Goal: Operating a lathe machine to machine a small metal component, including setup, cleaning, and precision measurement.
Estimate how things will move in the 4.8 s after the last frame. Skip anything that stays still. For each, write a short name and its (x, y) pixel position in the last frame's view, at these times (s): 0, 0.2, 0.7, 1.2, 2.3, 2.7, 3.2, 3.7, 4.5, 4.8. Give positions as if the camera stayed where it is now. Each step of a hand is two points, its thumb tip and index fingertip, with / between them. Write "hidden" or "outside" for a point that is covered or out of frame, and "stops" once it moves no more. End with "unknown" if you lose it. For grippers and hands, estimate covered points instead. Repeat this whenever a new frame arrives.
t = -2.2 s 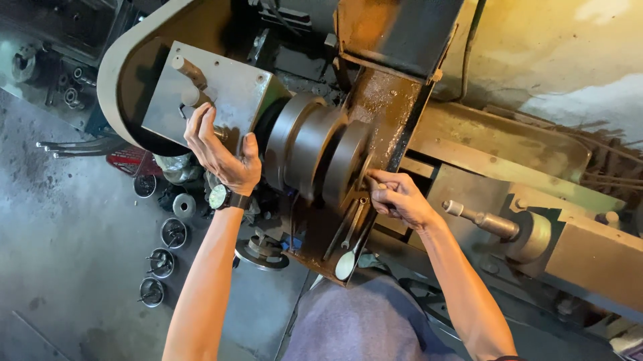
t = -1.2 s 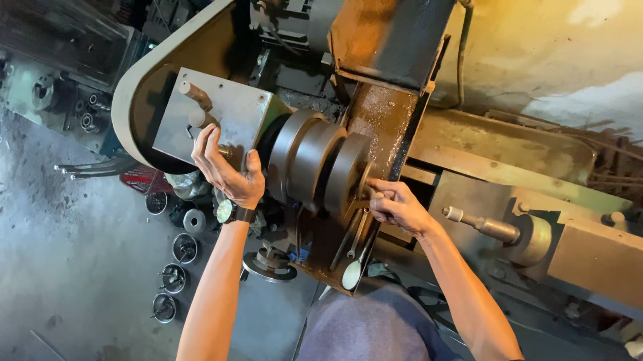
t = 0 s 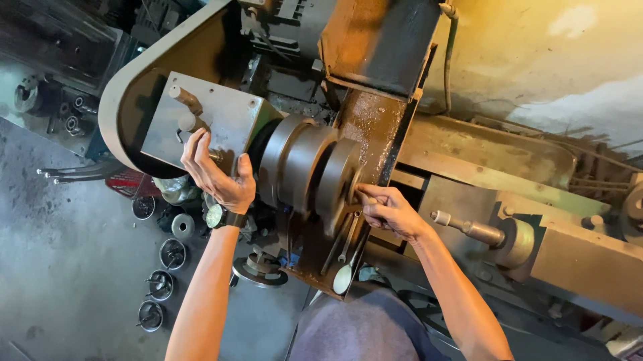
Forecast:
flat abrasive stick: (372, 208) (372, 206) (370, 204) (369, 205) (372, 202) (371, 201) (369, 201) (370, 200) (390, 207) (409, 217)
left hand: (246, 150)/(206, 132) (245, 150)/(206, 133) (245, 151)/(205, 133) (245, 150)/(205, 133) (246, 150)/(208, 131) (246, 147)/(208, 130) (246, 146)/(209, 129) (245, 145)/(209, 128) (231, 142)/(210, 128) (228, 141)/(208, 128)
right hand: (365, 208)/(351, 187) (365, 208)/(351, 187) (364, 207)/(351, 192) (362, 207)/(349, 188) (365, 205)/(353, 184) (365, 204)/(351, 184) (364, 205)/(350, 182) (364, 205)/(350, 179) (405, 226)/(392, 208) (427, 231)/(407, 222)

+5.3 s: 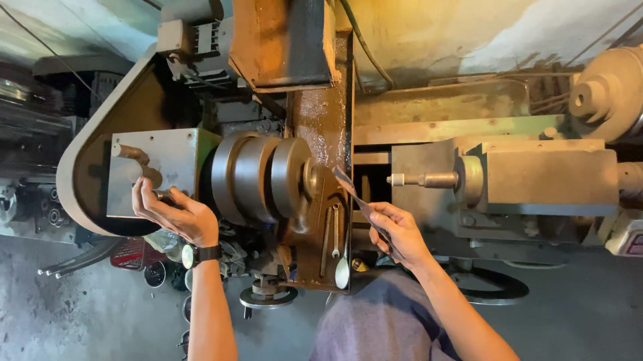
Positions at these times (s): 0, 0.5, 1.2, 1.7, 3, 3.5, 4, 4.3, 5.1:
flat abrasive stick: (362, 205) (351, 194) (324, 179) (328, 187) stops
left hand: (173, 191)/(146, 179) (177, 187)/(148, 178) (181, 181)/(153, 174) stops
right hand: (374, 215)/(364, 211) (366, 205)/(358, 199) (328, 187)/(320, 180) (331, 193)/(310, 178) (328, 195)/(311, 176) stops

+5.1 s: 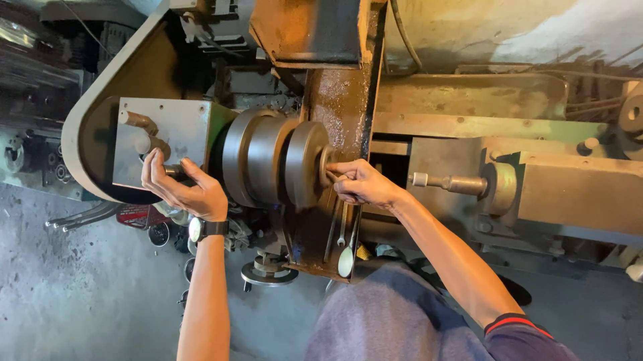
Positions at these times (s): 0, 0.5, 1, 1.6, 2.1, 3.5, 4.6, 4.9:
flat abrasive stick: (338, 182) (339, 182) (341, 184) (340, 183) (341, 183) (423, 235) (628, 253) hidden
left hand: (182, 158)/(159, 152) (183, 159)/(159, 151) (182, 162)/(157, 152) (184, 162)/(159, 151) (183, 162)/(158, 152) (309, 263)/(291, 245) (434, 313)/(447, 283) (385, 304)/(386, 277)
right hand: (336, 188)/(322, 165) (339, 189)/(323, 165) (340, 190)/(323, 168) (338, 188)/(322, 167) (340, 189)/(324, 165) (437, 252)/(437, 246) (616, 254)/(627, 258) (526, 256)/(532, 250)

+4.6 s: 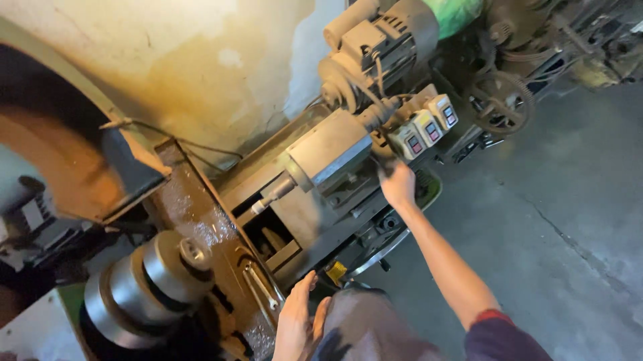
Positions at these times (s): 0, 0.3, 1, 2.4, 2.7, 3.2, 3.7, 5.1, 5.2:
grey-brown cloth rag: hidden hidden outside (283, 267) (251, 273) (251, 275) (253, 277) outside outside
round steel lathe chuck: (147, 289) (147, 289) (147, 289) (147, 289) (147, 289) (146, 296) (149, 302) stops
left hand: (328, 301)/(311, 274) (294, 333)/(274, 315) outside (241, 326)/(225, 313) (60, 275)/(50, 274) (106, 271)/(101, 286) (228, 346)/(212, 347) outside outside
right hand: (379, 168)/(385, 165) (326, 214)/(327, 208) outside (257, 274)/(231, 230) (226, 270)/(188, 235) (217, 269)/(193, 250) (217, 269)/(197, 254) outside outside

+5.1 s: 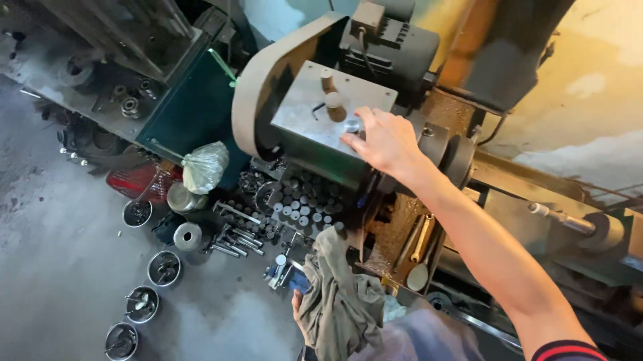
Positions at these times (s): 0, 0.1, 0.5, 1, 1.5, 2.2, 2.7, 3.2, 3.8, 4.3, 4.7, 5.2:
grey-brown cloth rag: (337, 299) (331, 299) (344, 261) (384, 281) (332, 191) (334, 207) stops
shiny steel cylindrical pin: (353, 127) (350, 128) (383, 170) (424, 221) (465, 273) (470, 245) (462, 238) (434, 197) (443, 187) (437, 185) (417, 194) (425, 190)
small roller bearing cage: (359, 131) (359, 131) (359, 131) (359, 131) (359, 131) (444, 199) (478, 230) (441, 188) (454, 179) hidden hidden hidden
left hand: (302, 290)/(326, 277) (290, 295)/(317, 280) (316, 292)/(317, 255) (385, 278)/(377, 259) (343, 194)/(315, 173) (463, 206)/(462, 183) (509, 235)/(517, 210) (442, 131)/(444, 114) (441, 130)/(442, 114) (440, 129)/(441, 111) stops
right hand: (346, 137)/(359, 111) (339, 135)/(352, 120) (374, 256)/(366, 256) (399, 295)/(394, 278) (493, 279)/(476, 268) (496, 253)/(492, 235) (500, 239)/(495, 224) (462, 195)/(462, 186) (475, 183)/(479, 170) (469, 181)/(474, 167) (477, 142)/(435, 145) (484, 139)/(437, 145)

